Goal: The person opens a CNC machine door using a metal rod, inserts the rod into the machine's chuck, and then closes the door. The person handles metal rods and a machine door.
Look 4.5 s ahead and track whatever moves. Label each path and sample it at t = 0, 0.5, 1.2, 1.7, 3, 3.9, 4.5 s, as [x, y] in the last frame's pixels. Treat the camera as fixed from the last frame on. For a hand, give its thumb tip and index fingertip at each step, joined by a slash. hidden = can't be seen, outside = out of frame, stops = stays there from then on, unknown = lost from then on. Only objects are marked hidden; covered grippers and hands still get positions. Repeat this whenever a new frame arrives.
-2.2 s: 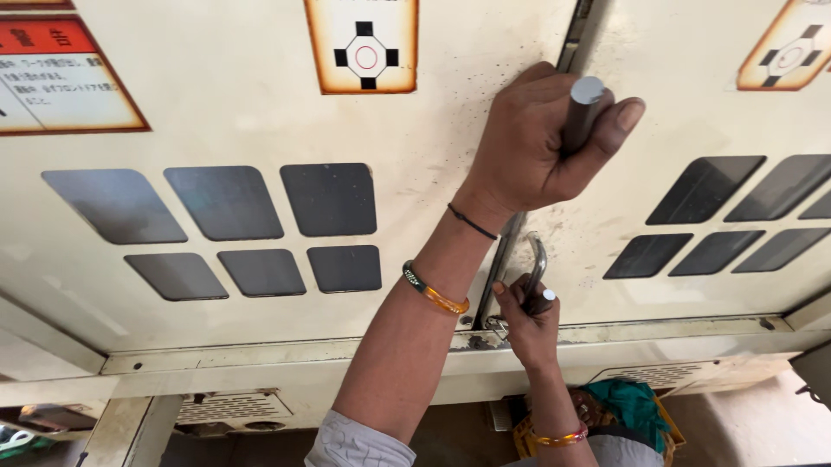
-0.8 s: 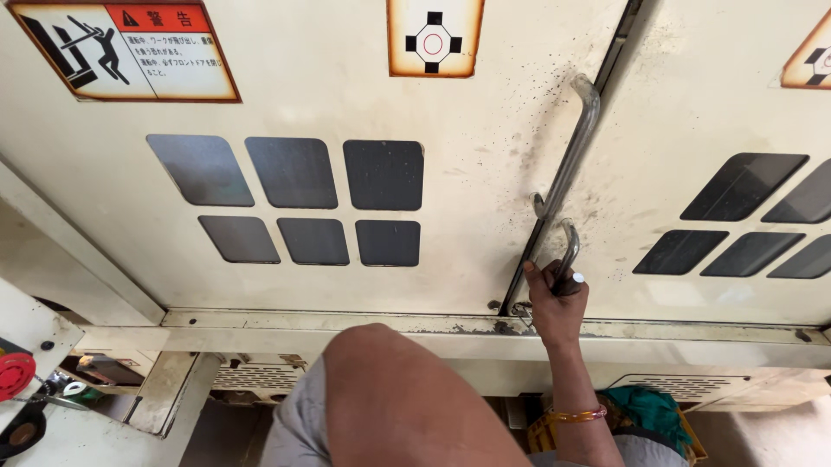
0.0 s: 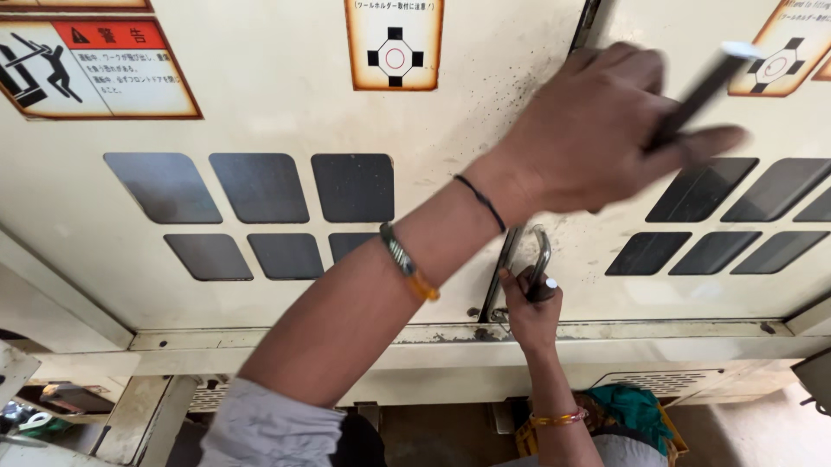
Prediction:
dark steel rod: [701, 96] [604, 120] [599, 116] [598, 119] [587, 123] [571, 132] [567, 131]
left hand: [716, 165]/[622, 169] [644, 140]/[575, 156] [657, 126]/[582, 155] [655, 128]/[579, 157] [638, 133]/[587, 152] [630, 128]/[577, 155] [629, 128]/[576, 157]

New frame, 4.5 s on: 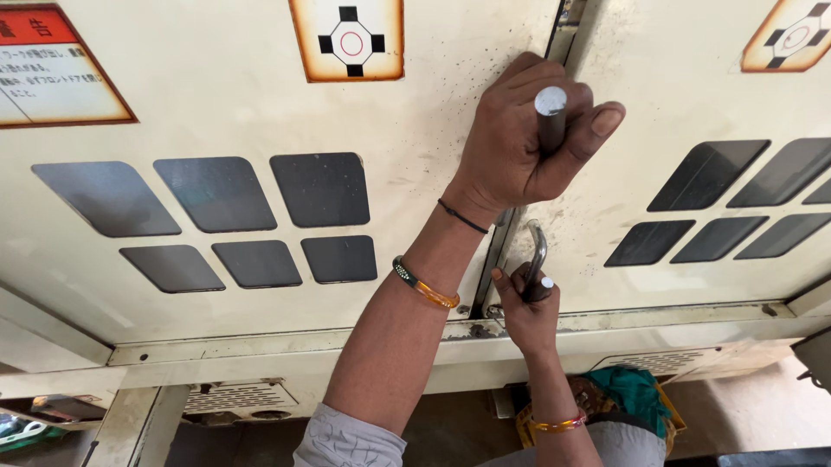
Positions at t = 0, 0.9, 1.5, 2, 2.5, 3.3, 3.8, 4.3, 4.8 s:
right hand: [497, 271]/[520, 297] [486, 275]/[518, 296] [482, 258]/[512, 292] [474, 274]/[515, 297] [483, 274]/[517, 297] [488, 276]/[519, 298] stops

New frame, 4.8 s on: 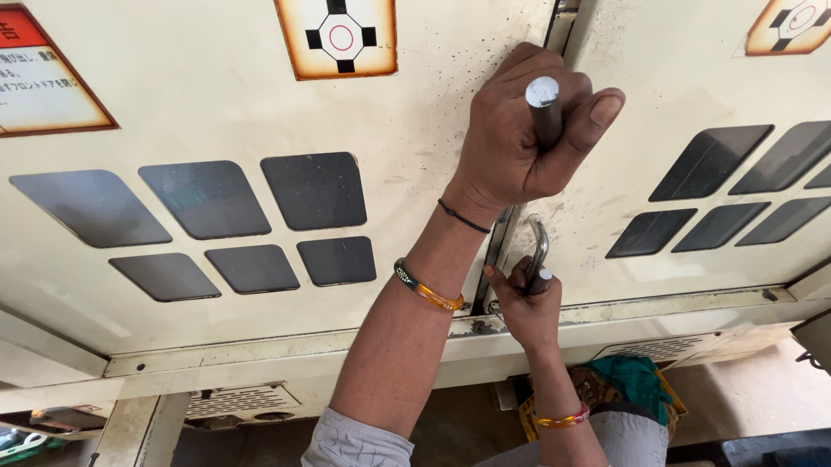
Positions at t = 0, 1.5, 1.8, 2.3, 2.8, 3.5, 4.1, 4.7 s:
left hand: [628, 96]/[571, 141] [622, 96]/[568, 141] [615, 96]/[560, 142] [610, 99]/[555, 146] [616, 93]/[559, 145] stops

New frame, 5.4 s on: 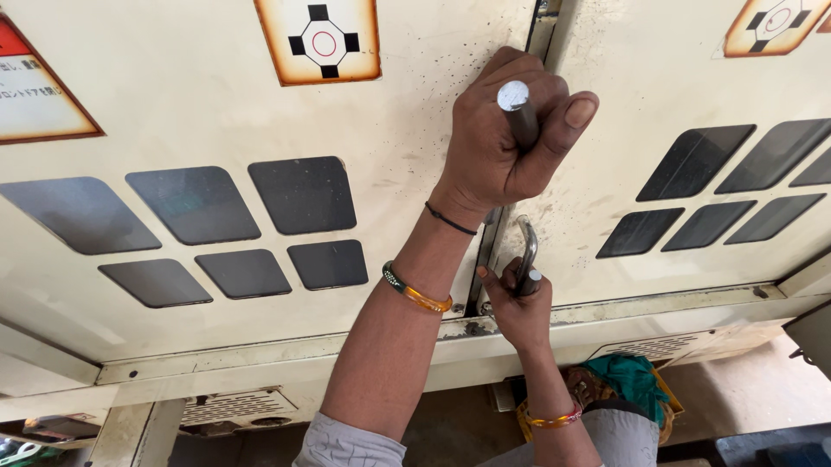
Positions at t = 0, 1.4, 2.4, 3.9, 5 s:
right hand: [484, 271]/[513, 293] [492, 261]/[502, 292] [510, 257]/[505, 292] stops

